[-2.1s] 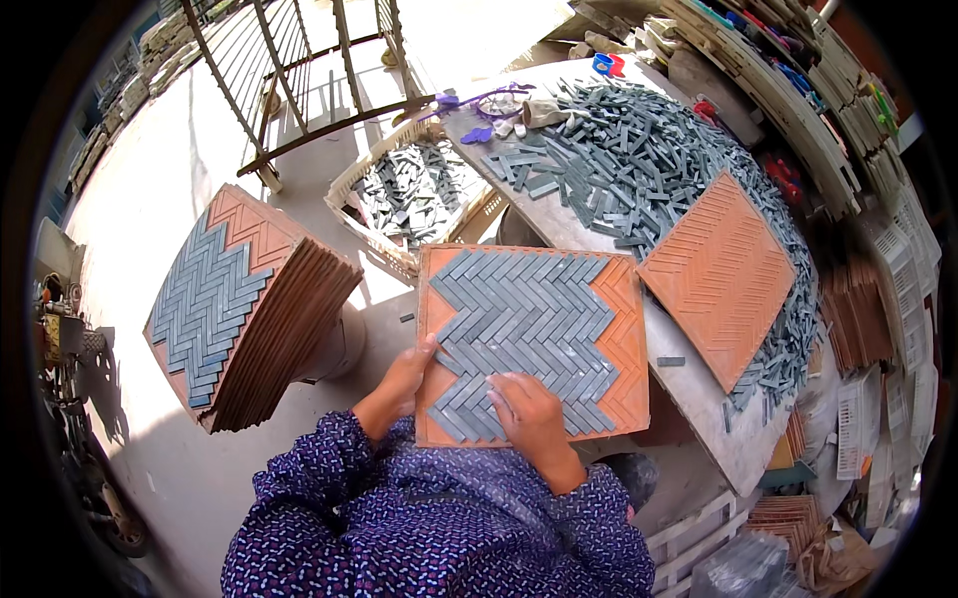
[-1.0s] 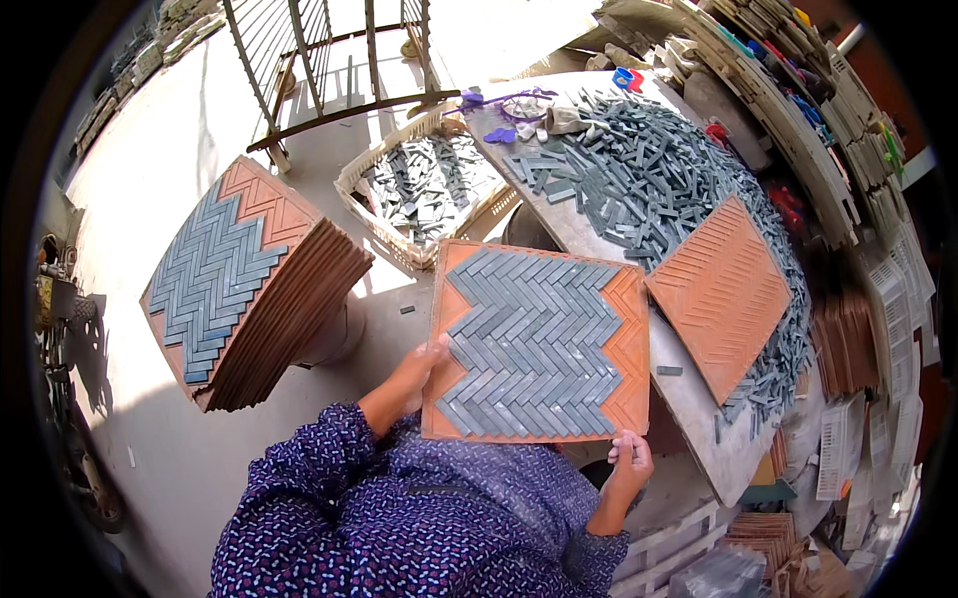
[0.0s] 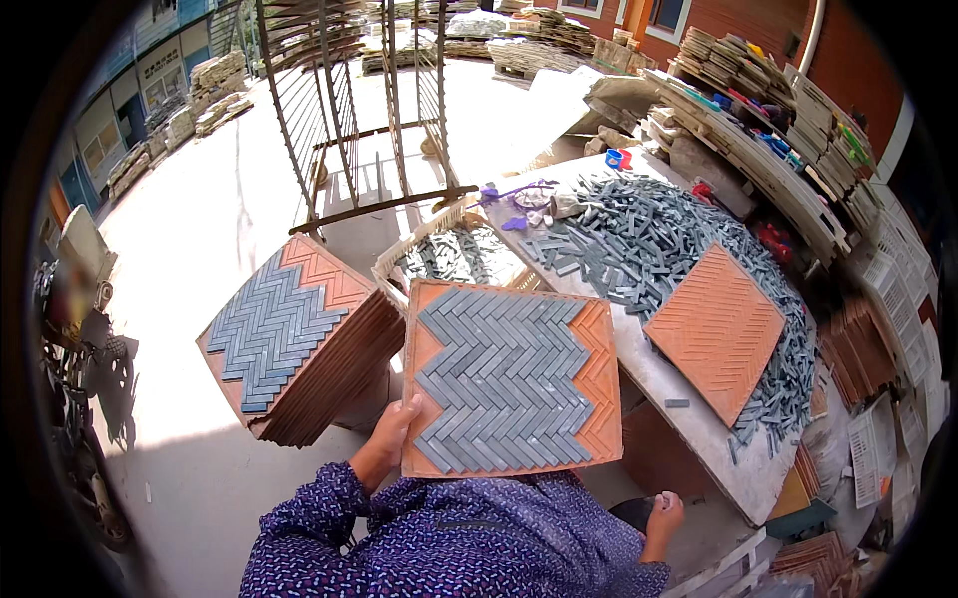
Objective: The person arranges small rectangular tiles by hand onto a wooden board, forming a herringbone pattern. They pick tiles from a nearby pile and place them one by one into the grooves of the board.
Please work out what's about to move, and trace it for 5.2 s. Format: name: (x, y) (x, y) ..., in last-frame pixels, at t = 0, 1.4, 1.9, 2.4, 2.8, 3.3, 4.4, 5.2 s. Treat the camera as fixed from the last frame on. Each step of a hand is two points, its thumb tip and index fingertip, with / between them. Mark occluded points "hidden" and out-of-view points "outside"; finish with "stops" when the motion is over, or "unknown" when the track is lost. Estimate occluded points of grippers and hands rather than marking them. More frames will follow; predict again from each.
orange board filled with grey herringbone tiles: (509, 381) (275, 321) (277, 327) (278, 321) (281, 318) (331, 261) stops
orange grooved herringbone board: (716, 332) (716, 332) (716, 332) (716, 332) (716, 332) (716, 332) (714, 330) (613, 470)
left hand: (415, 396)/(432, 394) (221, 377)/(236, 362) (225, 382)/(223, 407) (227, 379)/(221, 404) (288, 290)/(272, 283) (360, 291)/(354, 283) (628, 304)/(617, 298) (476, 464)/(483, 454)
right hand: (660, 496)/(664, 493) (661, 494)/(664, 499) (659, 490)/(661, 497) (654, 484)/(657, 494) (654, 490)/(657, 498) (651, 500)/(654, 506) (696, 428)/(702, 426) (593, 574)/(594, 573)

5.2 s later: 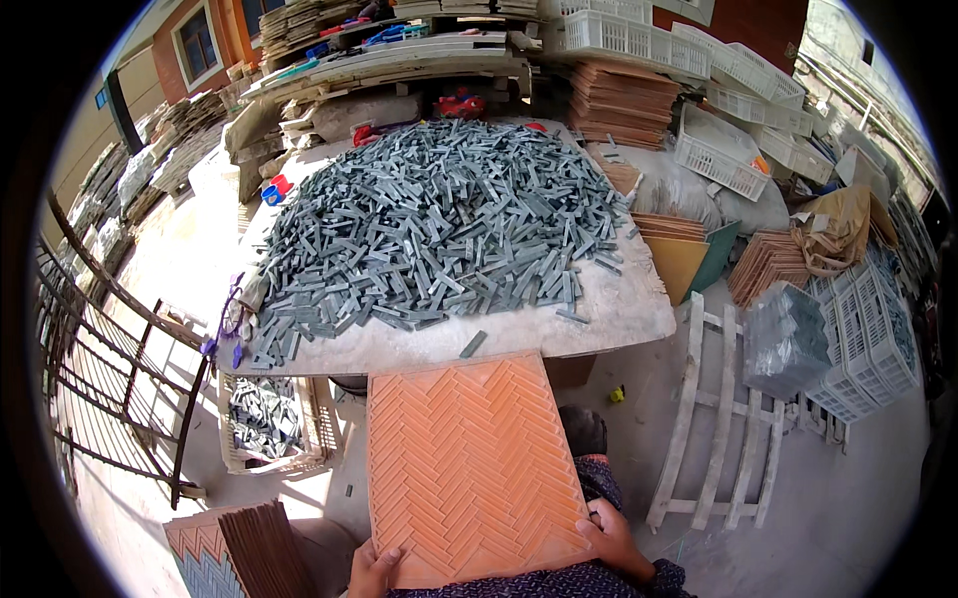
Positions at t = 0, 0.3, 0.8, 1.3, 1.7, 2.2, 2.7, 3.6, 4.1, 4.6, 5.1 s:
orange grooved herringbone board: (472, 468) (478, 440) (477, 423) stops
bunch of grey tiles: hidden hidden hidden hidden (471, 297) (465, 296) (462, 307) (463, 325) (448, 348) (457, 387) (475, 420)
left hand: (399, 550)/(400, 532) (406, 503)/(410, 495) (410, 507)/(412, 500) (386, 315)/(356, 281) (422, 289)/(400, 280) (407, 279)/(389, 261) (435, 293)/(440, 294) (446, 291)/(451, 289) (424, 314)/(424, 300) (454, 377)/(452, 348) (471, 406)/(470, 374)
right hand: (575, 523)/(579, 517) (578, 488)/(581, 483) (575, 475)/(579, 471) (557, 275)/(571, 255) (518, 266)/(534, 257) (519, 238)/(534, 217) (480, 283)/(486, 269) (464, 294)/(466, 280) (460, 333)/(471, 294) (448, 380)/(456, 336) (474, 409)/(473, 365)

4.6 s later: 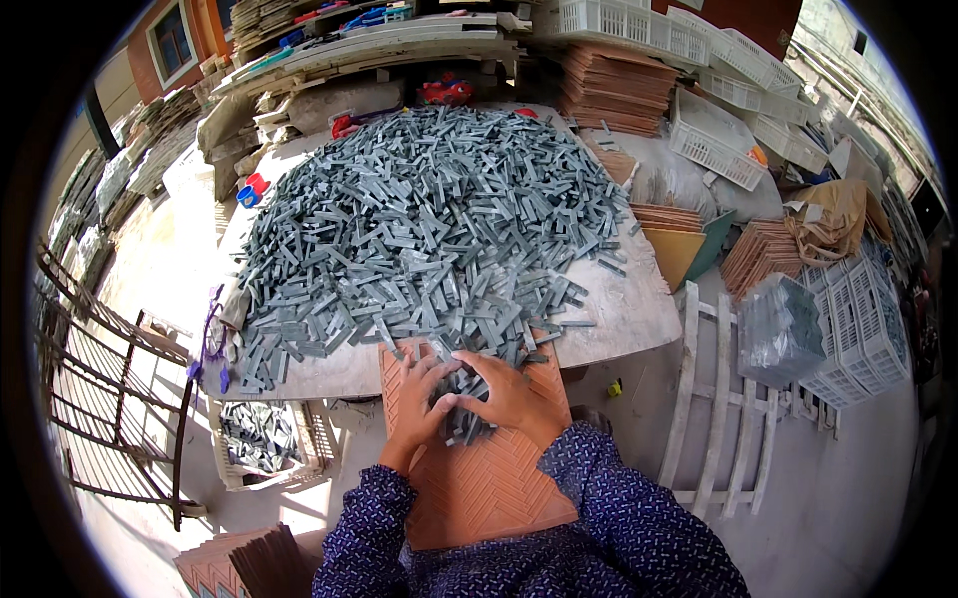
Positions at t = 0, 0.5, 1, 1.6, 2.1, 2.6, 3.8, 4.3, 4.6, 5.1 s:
bunch of grey tiles: (463, 404) (483, 435) (476, 434) (483, 439) (475, 438) stops
small grey rectangular tile: hidden hidden hidden hidden (531, 456) (558, 458) (562, 491) (564, 491) (566, 492) (562, 483)
small grey rectangular tile: hidden hidden hidden hidden (413, 452) (427, 495) (466, 524) (493, 527) (496, 524) (532, 505)
left hand: (461, 397)/(456, 364) (479, 423)/(476, 389) (468, 404)/(460, 372) (481, 405)/(472, 368) (412, 453)/(410, 436) (430, 499)/(422, 482) (463, 537)/(461, 531) (488, 541)/(491, 525) (495, 535)/(501, 523) (525, 518)/(530, 508)
right hand: (455, 400)/(460, 352) (482, 426)/(479, 381) (464, 417)/(466, 376) (519, 433)/(509, 415) (530, 462)/(537, 445) (559, 472)/(568, 452) (574, 501)/(575, 488) (577, 492)/(578, 480) (573, 497)/(578, 486) (567, 490)/(569, 480)

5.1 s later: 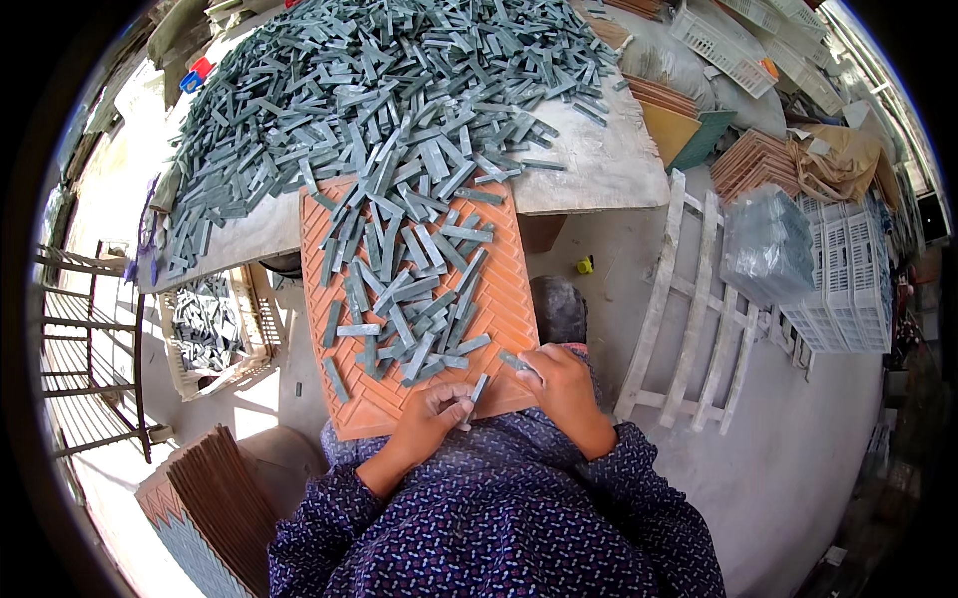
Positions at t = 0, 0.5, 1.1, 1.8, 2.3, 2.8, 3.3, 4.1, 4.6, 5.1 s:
bunch of grey tiles: (407, 303) (407, 303) (393, 289) (383, 281) stops
small grey rectangular tile: (477, 390) (474, 375) (482, 366) (487, 355) (481, 364) stops
small grey rectangular tile: hidden hidden (465, 312) (467, 312) (520, 352) (513, 350) (510, 346) (517, 354) stops
small grey rectangular tile: hidden hidden (447, 334) (447, 334) (457, 342) (466, 349) (475, 357) stops
left hand: (470, 407)/(478, 394) (464, 392)/(474, 380) (401, 340)/(410, 315) (480, 391)/(475, 370) (471, 361)/(467, 337) (451, 370)/(447, 357) (454, 366)/(449, 359) (474, 363)/(476, 340) (464, 329)/(457, 317) (470, 315)/(464, 300)
right hand: (521, 374)/(524, 361) (511, 377)/(506, 355) (498, 365)/(490, 348) (483, 320)/(472, 302) (531, 368)/(532, 348) (521, 359)/(521, 344) (517, 353)/(521, 337) (518, 342)/(521, 329) (478, 304)/(496, 274) (530, 340)/(531, 333)

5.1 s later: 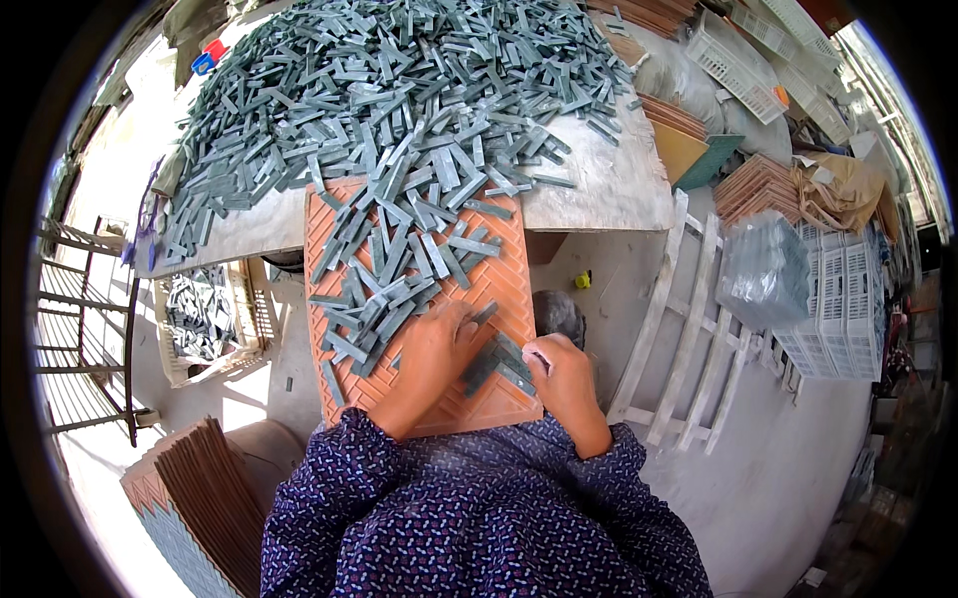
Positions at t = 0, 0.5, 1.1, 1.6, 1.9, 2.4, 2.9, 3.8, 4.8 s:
left hand: (471, 327)/(466, 311) (467, 354)/(466, 341) (439, 347)/(438, 333) (453, 328)/(450, 302) (454, 325)/(449, 304) (465, 330)/(459, 314) (459, 358)/(457, 334) (461, 342)/(467, 324) (449, 272)/(455, 260)
right hand: (528, 355)/(530, 347) (517, 361)/(517, 346) (508, 351)/(510, 336) (503, 348)/(508, 334) (504, 348)/(509, 335) (486, 280)/(492, 253) (514, 341)/(515, 326) (497, 280)/(494, 255) (514, 321)/(514, 308)

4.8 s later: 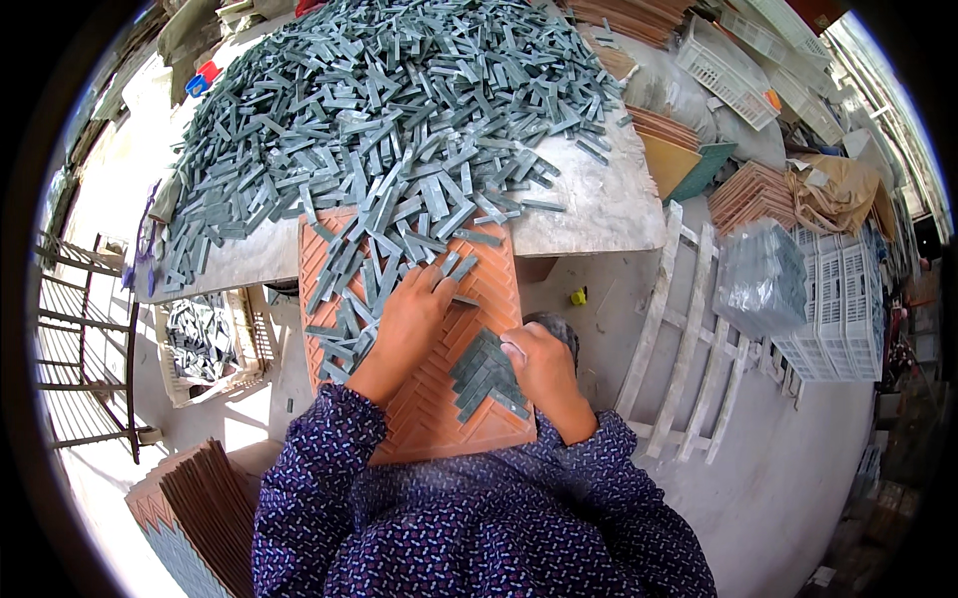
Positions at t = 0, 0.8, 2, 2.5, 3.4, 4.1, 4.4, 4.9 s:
left hand: (443, 300)/(450, 287) (458, 353)/(460, 339) (443, 285)/(439, 272) (449, 333)/(456, 336) (455, 338)/(456, 325) (458, 343)/(460, 324) (457, 336)/(459, 321) (453, 336)/(450, 322)
right hand: (509, 346)/(509, 333) (511, 326)/(512, 308) (487, 325)/(495, 319) (502, 323)/(500, 311) (501, 348)/(504, 336) (512, 296)/(516, 288) (492, 232)/(488, 219) (478, 256)/(481, 243)

